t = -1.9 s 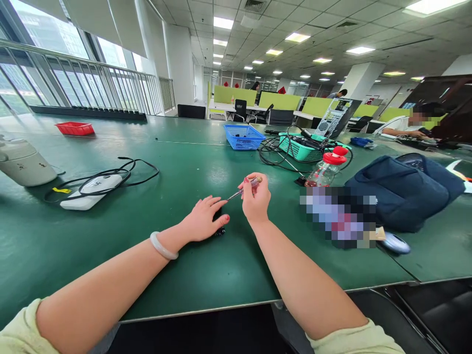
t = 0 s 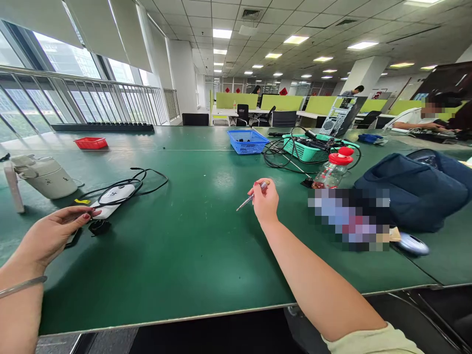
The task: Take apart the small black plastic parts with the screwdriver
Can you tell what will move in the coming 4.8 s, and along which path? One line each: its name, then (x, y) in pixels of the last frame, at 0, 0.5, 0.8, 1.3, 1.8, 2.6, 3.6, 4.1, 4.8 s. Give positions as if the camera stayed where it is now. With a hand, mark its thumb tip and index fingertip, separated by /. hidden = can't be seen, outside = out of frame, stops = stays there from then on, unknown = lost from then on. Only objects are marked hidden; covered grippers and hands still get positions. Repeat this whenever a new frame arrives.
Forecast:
left hand: (99, 207)/(93, 212) (108, 221)/(99, 218) (105, 222)/(103, 219) (101, 220)/(102, 219) (97, 222)/(100, 220) (96, 221)/(99, 221) (90, 214)/(94, 213) unknown

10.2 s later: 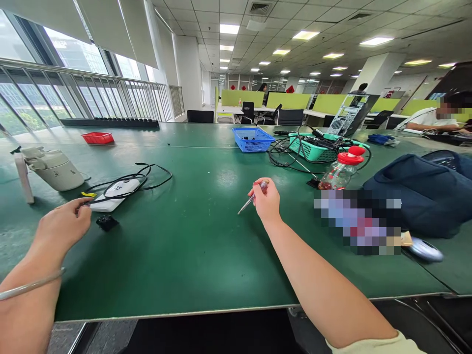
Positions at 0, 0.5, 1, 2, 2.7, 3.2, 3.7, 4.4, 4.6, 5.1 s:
slim silver screwdriver: (251, 198) (252, 198) (252, 197) (248, 194) (236, 213) (223, 232) (214, 245) stops
black plastic housing block: (107, 223) hidden hidden hidden (217, 217) stops
left hand: (87, 207)/(87, 201) (130, 207)/(105, 214) (126, 206)/(103, 216) (227, 215)/(211, 213) (221, 222)/(225, 213) stops
right hand: (254, 184)/(255, 185) (254, 184)/(255, 185) (253, 183)/(255, 184) (247, 183)/(251, 184) (233, 206)/(232, 220) (206, 246)/(223, 240) (195, 263)/(216, 253) (191, 258)/(213, 252) (191, 256)/(212, 251) (196, 249)/(215, 249)

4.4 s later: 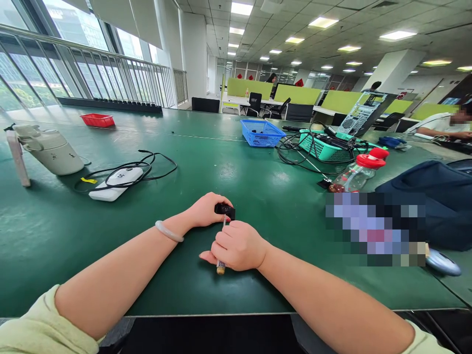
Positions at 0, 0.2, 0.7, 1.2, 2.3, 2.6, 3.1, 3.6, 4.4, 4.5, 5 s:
slim silver screwdriver: (223, 245) (222, 243) (222, 242) (257, 204) (248, 195) (250, 194) (236, 205) (248, 198) (247, 194) (268, 187) (269, 188)
thin black plastic cover frame: hidden hidden hidden hidden hidden hidden hidden hidden hidden (223, 199) (212, 202)
small black plastic insert: hidden hidden hidden (239, 202) hidden hidden (261, 201) stops
left hand: (226, 218)/(232, 210) (226, 218)/(232, 210) (225, 217)/(232, 209) (229, 220)/(232, 204) (224, 219)/(233, 204) (225, 219)/(233, 207) (228, 221)/(231, 211) (227, 219)/(233, 206) (228, 212)/(234, 200) (224, 204)/(230, 194) (216, 202)/(216, 202)
right hand: (201, 256)/(223, 250) (201, 255)/(222, 249) (205, 247)/(224, 247) (251, 194)/(250, 209) (243, 191)/(246, 197) (247, 191)/(251, 186) (233, 207)/(228, 201) (248, 197)/(241, 191) (251, 192)/(253, 184) (270, 184)/(273, 176) (268, 182)/(265, 177)

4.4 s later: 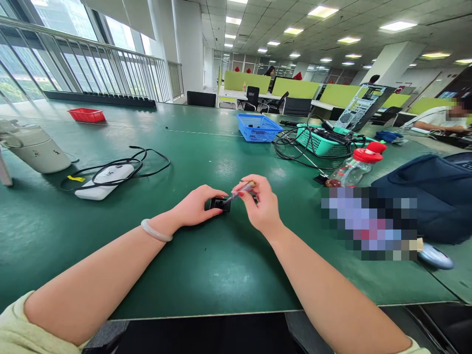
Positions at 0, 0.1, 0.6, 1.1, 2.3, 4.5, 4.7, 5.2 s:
slim silver screwdriver: (240, 192) (261, 184) (263, 185) (257, 187) (255, 190) stops
black plastic housing block: (221, 206) (219, 209) (220, 208) (224, 210) (83, 215) (83, 215) (86, 215) (86, 212)
thin black plastic cover frame: hidden (216, 197) (204, 200) (193, 203) (51, 229) (56, 206) (74, 214) (74, 213)
small black plastic insert: (253, 198) (253, 198) (253, 198) (233, 210) (65, 205) (83, 200) hidden hidden
left hand: (221, 209)/(227, 197) (217, 202)/(223, 191) (209, 199)/(210, 199) (233, 214)/(234, 208) (62, 200)/(75, 200) (70, 208)/(77, 188) (78, 213)/(87, 197) (82, 213)/(88, 193)
right hand: (243, 190)/(245, 181) (263, 181)/(266, 173) (262, 179)/(259, 173) (259, 180)/(259, 174) (256, 184)/(253, 176) stops

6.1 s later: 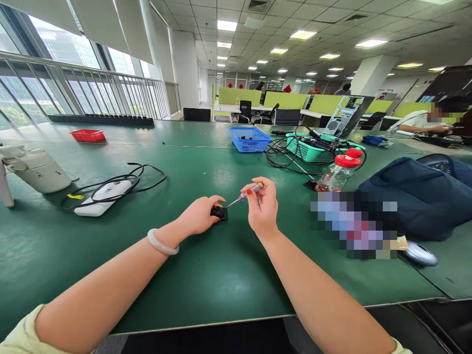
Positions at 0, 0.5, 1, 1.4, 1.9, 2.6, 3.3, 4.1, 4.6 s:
slim silver screwdriver: (246, 194) (233, 201) (236, 201) (236, 202) (238, 198) (241, 201) (250, 196) (242, 197) (244, 200)
left hand: (216, 219)/(226, 204) (220, 222)/(224, 210) stops
right hand: (248, 189)/(251, 183) (236, 199)/(230, 196) (240, 197)/(235, 195) (242, 197)/(237, 195) (241, 190)/(242, 187) (249, 185)/(254, 192) (259, 182)/(263, 188) (248, 187)/(248, 185) (253, 184)/(256, 188)

